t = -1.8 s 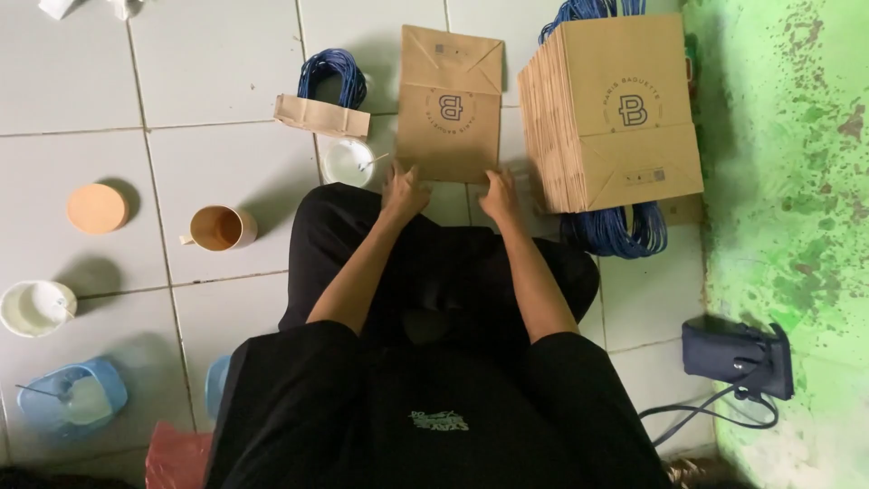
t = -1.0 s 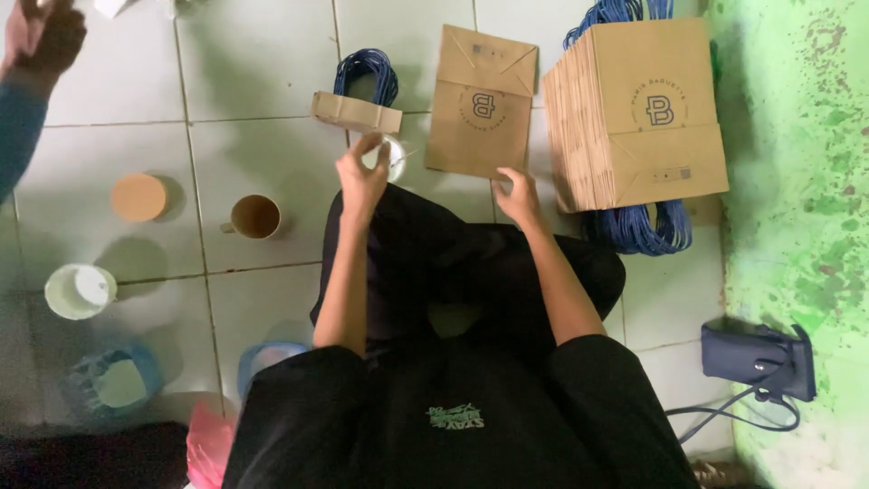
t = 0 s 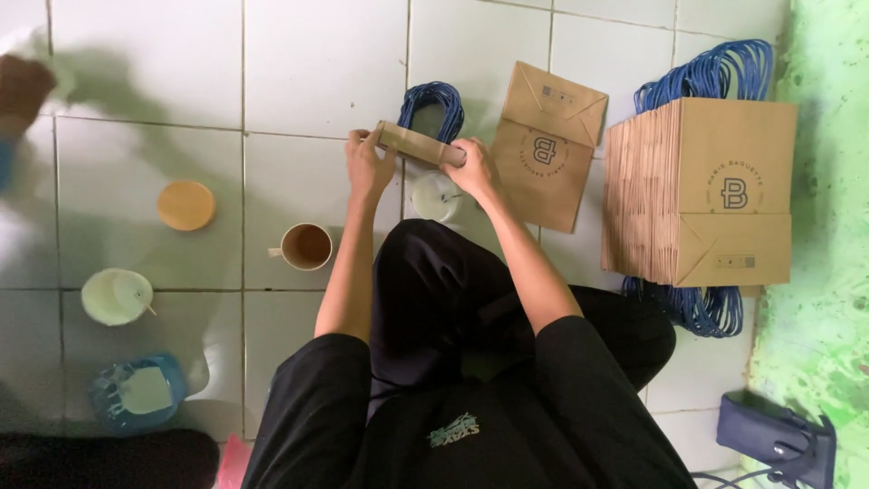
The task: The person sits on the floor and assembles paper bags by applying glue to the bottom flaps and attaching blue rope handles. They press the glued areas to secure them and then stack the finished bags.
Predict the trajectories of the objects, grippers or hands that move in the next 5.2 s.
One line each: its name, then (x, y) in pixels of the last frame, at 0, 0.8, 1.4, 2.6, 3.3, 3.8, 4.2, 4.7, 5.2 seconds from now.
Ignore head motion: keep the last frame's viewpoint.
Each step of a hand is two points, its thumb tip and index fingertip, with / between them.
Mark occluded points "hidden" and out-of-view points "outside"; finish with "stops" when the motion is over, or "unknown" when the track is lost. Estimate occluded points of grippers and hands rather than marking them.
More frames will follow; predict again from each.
blue rope handle with paper strip: hidden (506, 143) (544, 189) (545, 194) stops
blue rope handle with paper strip: hidden (501, 135) (534, 181) (557, 154) stops
thin glue brush: (452, 196) (452, 196) (452, 196) (452, 196) (475, 176) (480, 169) (478, 168) (545, 158) (565, 187)
left hand: (394, 149)/(379, 130) (467, 168)/(470, 134) (524, 199)/(530, 178) (524, 200)/(538, 181) (432, 177)/(426, 172) (439, 181)/(439, 176) (438, 180)/(438, 175) (513, 172)/(513, 172) (517, 205)/(528, 191)
right hand: (442, 165)/(451, 145) (522, 181)/(534, 156) (569, 217)/(576, 196) (585, 209)/(584, 197) (488, 175)/(493, 166) (497, 165)/(501, 161) (491, 163)/(494, 161) (581, 156)/(578, 160) (598, 183)/(601, 182)

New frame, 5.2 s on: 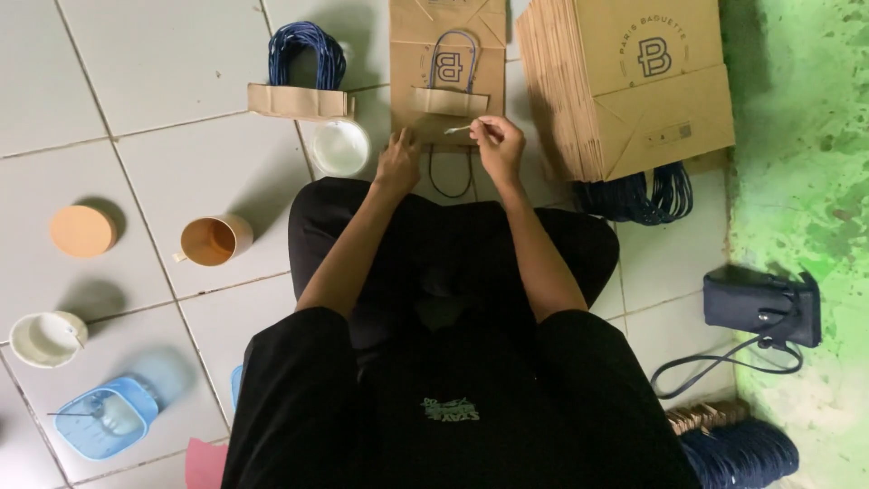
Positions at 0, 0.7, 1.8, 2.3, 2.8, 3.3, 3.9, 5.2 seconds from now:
thin glue brush: (462, 129) (483, 130) (463, 131) (467, 132) (481, 134) (476, 137) (485, 130) (369, 143)
left hand: (411, 164)/(419, 146) (420, 164)/(427, 150) (425, 168)/(426, 152) (427, 171)/(427, 152) (429, 172)/(429, 150) (428, 172)/(427, 150) (432, 175)/(426, 141) (321, 157)/(312, 147)
right hand: (473, 120)/(478, 117) (497, 123)/(494, 124) (475, 124)/(473, 120) (481, 124)/(481, 122) (499, 126)/(498, 123) (491, 128)/(489, 126) (505, 125)/(506, 121) (371, 133)/(372, 128)

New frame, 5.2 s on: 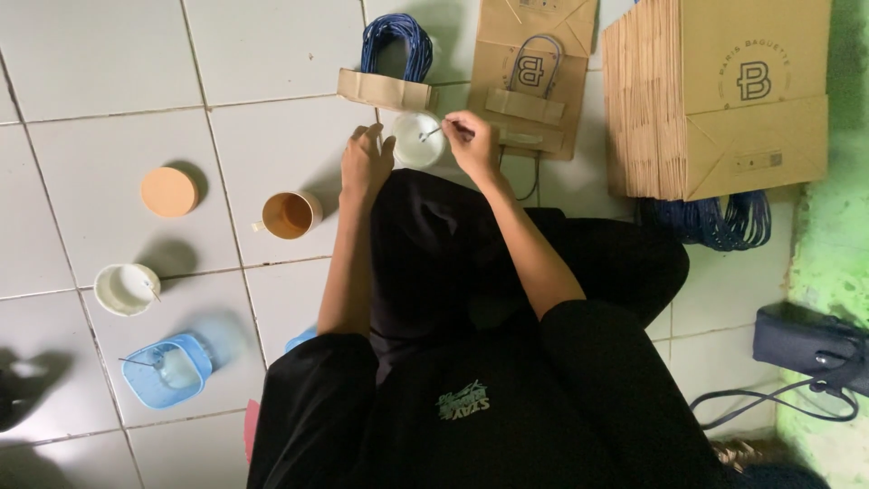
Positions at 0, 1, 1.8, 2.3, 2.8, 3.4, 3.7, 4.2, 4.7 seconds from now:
thin glue brush: (433, 132) (537, 102) (561, 104) (560, 107) (568, 110) (451, 129) (434, 136) (432, 135) (508, 117)
left hand: (389, 139)/(381, 129) (491, 138)/(498, 111) (489, 140)/(494, 110) (482, 136)/(493, 112) (484, 141)/(489, 113) (430, 142)/(426, 132) (400, 149)/(392, 143) (388, 157)/(400, 142) (457, 140)/(463, 133)
right hand: (443, 121)/(445, 116) (551, 95)/(553, 90) (574, 98)/(573, 95) (573, 102)/(574, 98) (585, 105)/(587, 101) (457, 122)/(457, 118) (431, 135)/(427, 130) (430, 130)/(427, 125) (532, 107)/(535, 105)

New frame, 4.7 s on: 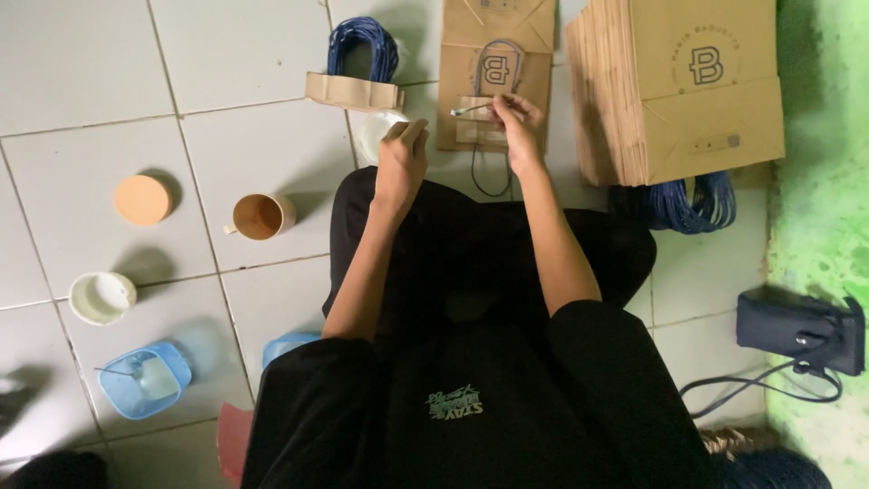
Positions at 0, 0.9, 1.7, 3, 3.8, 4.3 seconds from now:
thin glue brush: (471, 109) (533, 129) (516, 111) (485, 97) (488, 104) (473, 99)
left hand: (420, 133)/(426, 125) (453, 167)/(463, 133) (458, 146)/(461, 128) (452, 143)/(456, 119) (451, 146)/(457, 124) (449, 145)/(457, 114)
right hand: (492, 98)/(496, 96) (541, 119)/(542, 116) (534, 103)/(535, 98) (502, 86)/(505, 87) (506, 96)/(511, 96) (486, 92)/(491, 89)

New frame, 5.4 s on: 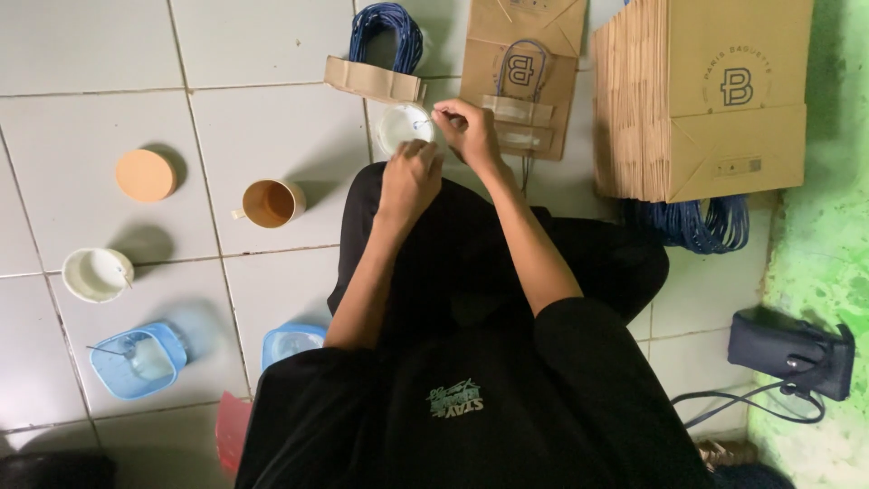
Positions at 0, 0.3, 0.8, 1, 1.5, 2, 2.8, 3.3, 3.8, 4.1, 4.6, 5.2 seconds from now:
blue rope handle with paper strip: (512, 147) (512, 147) (512, 147) (512, 147) (512, 147) (512, 147) (512, 147) (512, 147) (512, 147) (512, 147) (534, 157) (554, 176)
thin glue brush: (425, 121) (416, 124) (476, 99) (539, 101) (553, 115) (551, 116) (555, 111) (531, 103) (409, 130) stops
left hand: (441, 158)/(437, 150) (381, 130)/(370, 118) (426, 123)/(426, 109) (482, 127)/(488, 114) (476, 139)/(486, 110) (475, 138)/(482, 113) (475, 137)/(482, 114) (470, 140)/(475, 115) (465, 185)/(460, 171) (470, 183)/(465, 176) (479, 188)/(468, 185) (486, 217)/(456, 219)
right hand: (433, 112)/(432, 107) (411, 121)/(413, 116) (500, 91)/(501, 87) (570, 91)/(571, 90) (574, 107)/(580, 105) (573, 106)/(577, 104) (574, 104)/(577, 103) (562, 98)/(566, 98) (437, 139)/(448, 128) (532, 181)/(542, 179) (548, 182)/(553, 180) (561, 234)/(554, 228)

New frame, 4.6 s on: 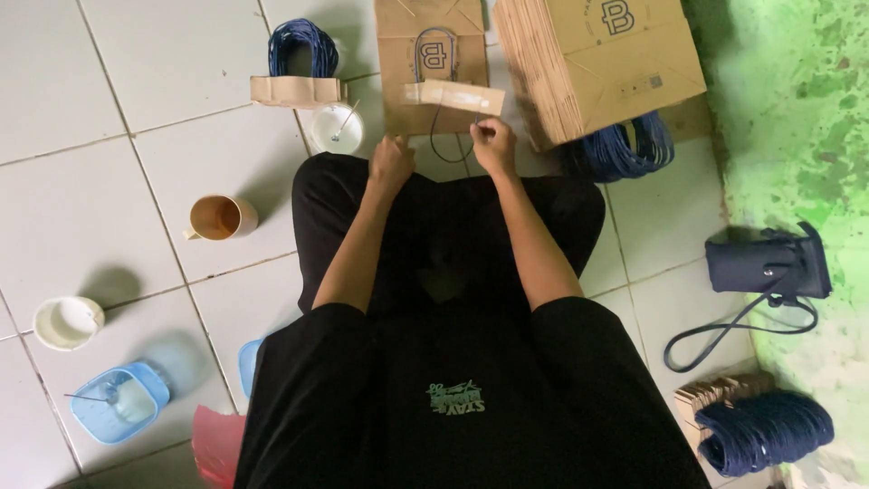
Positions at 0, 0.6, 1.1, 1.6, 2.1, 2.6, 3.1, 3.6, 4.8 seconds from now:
brown paper bag: (433, 54) (433, 54) (433, 54) (433, 54) (420, 45) (417, 49) (415, 41) (416, 40) (416, 50)
blue rope handle with paper strip: (460, 110) (461, 89) (481, 87) (493, 53) (473, 61) (438, 130) (432, 132) (438, 118) (440, 133)
left hand: (415, 149)/(404, 147) (418, 162)/(392, 172) (383, 184)/(370, 186) (418, 126)/(409, 77) (419, 121)/(405, 75) (396, 103)/(398, 101) (389, 89)/(389, 93) (395, 91)/(394, 95) (397, 112)/(393, 121)
right hand: (473, 124)/(479, 122) (469, 139)/(467, 141) (472, 140)/(468, 132) (483, 62)/(480, 62) (466, 59)/(464, 63) (437, 131)/(438, 131) (418, 133)/(423, 135) (427, 122)/(428, 127) (447, 117)/(456, 115)

